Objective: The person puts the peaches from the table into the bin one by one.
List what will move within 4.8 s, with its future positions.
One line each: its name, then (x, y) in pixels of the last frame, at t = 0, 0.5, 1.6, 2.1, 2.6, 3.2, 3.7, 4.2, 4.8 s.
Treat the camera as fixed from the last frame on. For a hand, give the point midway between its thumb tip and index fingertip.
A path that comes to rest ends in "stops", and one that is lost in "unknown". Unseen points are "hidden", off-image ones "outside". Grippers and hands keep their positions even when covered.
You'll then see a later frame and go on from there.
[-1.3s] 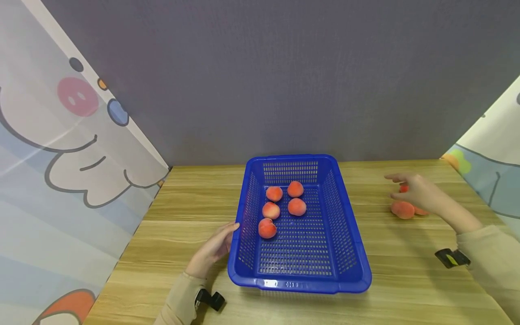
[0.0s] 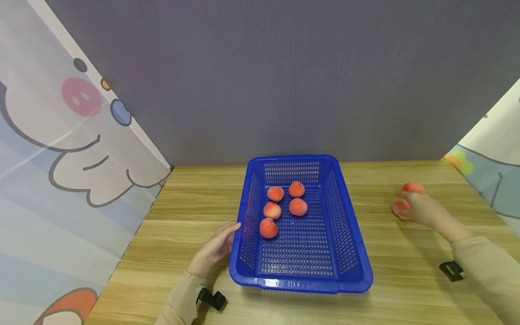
red-pink peach: (403, 209) (401, 208) (401, 205) (402, 192) (394, 182) (377, 175) (358, 169) (334, 168) (303, 176)
right hand: (402, 205) (402, 209) (399, 207) (403, 194) (395, 181) (377, 176) (356, 172) (333, 170) (302, 182)

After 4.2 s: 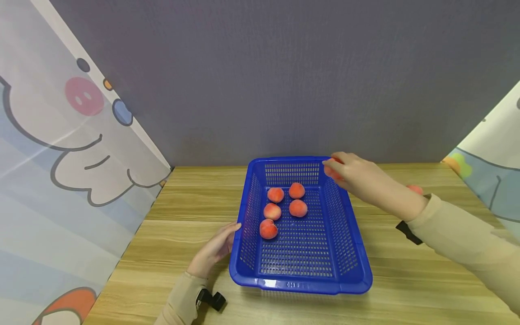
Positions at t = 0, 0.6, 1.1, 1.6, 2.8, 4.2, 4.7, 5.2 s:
red-pink peach: (335, 170) (304, 177) (291, 195) (288, 210) (293, 224) hidden hidden (299, 228)
right hand: (333, 172) (302, 184) (292, 201) (288, 216) (293, 207) unknown

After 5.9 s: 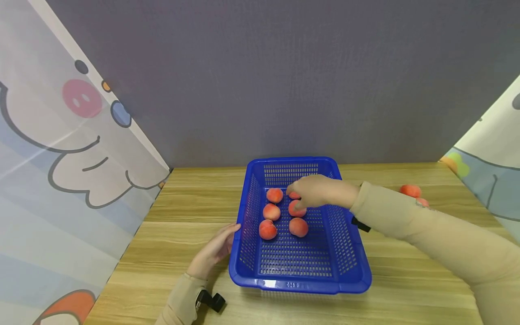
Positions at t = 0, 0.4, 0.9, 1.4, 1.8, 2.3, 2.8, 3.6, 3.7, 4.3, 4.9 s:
right hand: (293, 204) (304, 190) (333, 178) (371, 171) (397, 175) (417, 185) (421, 197) (425, 204) (424, 205) (419, 206) (420, 208)

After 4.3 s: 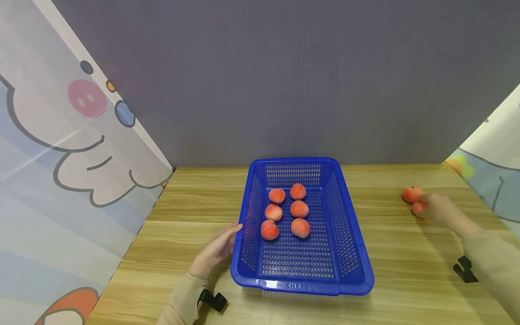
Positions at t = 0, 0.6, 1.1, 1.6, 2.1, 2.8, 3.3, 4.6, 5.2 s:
red-pink peach: (422, 209) (424, 208) (422, 202) (421, 191) (411, 184) (395, 176) (380, 170) (303, 177) (279, 198)
right hand: (423, 208) (424, 210) (423, 205) (419, 193) (413, 185) (399, 178) (382, 172) (301, 183) (279, 205)

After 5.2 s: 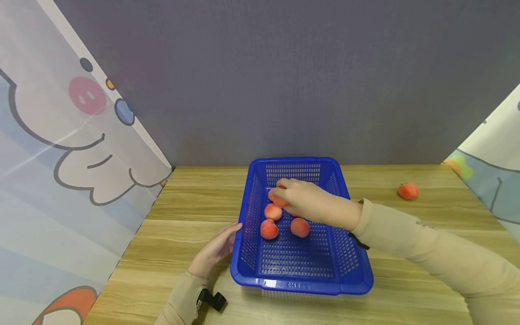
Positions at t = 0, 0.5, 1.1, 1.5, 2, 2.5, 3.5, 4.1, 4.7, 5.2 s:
red-pink peach: (280, 198) (275, 217) (271, 236) (269, 247) (268, 253) (267, 256) hidden (267, 261) stops
right hand: (279, 205) (272, 225) (271, 249) (270, 258) (268, 263) (266, 266) unknown

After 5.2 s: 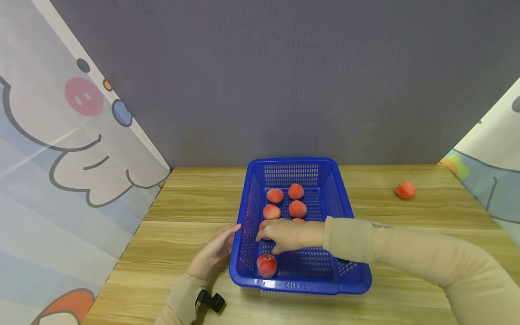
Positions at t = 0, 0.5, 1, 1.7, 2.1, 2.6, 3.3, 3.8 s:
right hand: (264, 253) (271, 231) (291, 195) (332, 176) (350, 171) (374, 166) (395, 172) (401, 178)

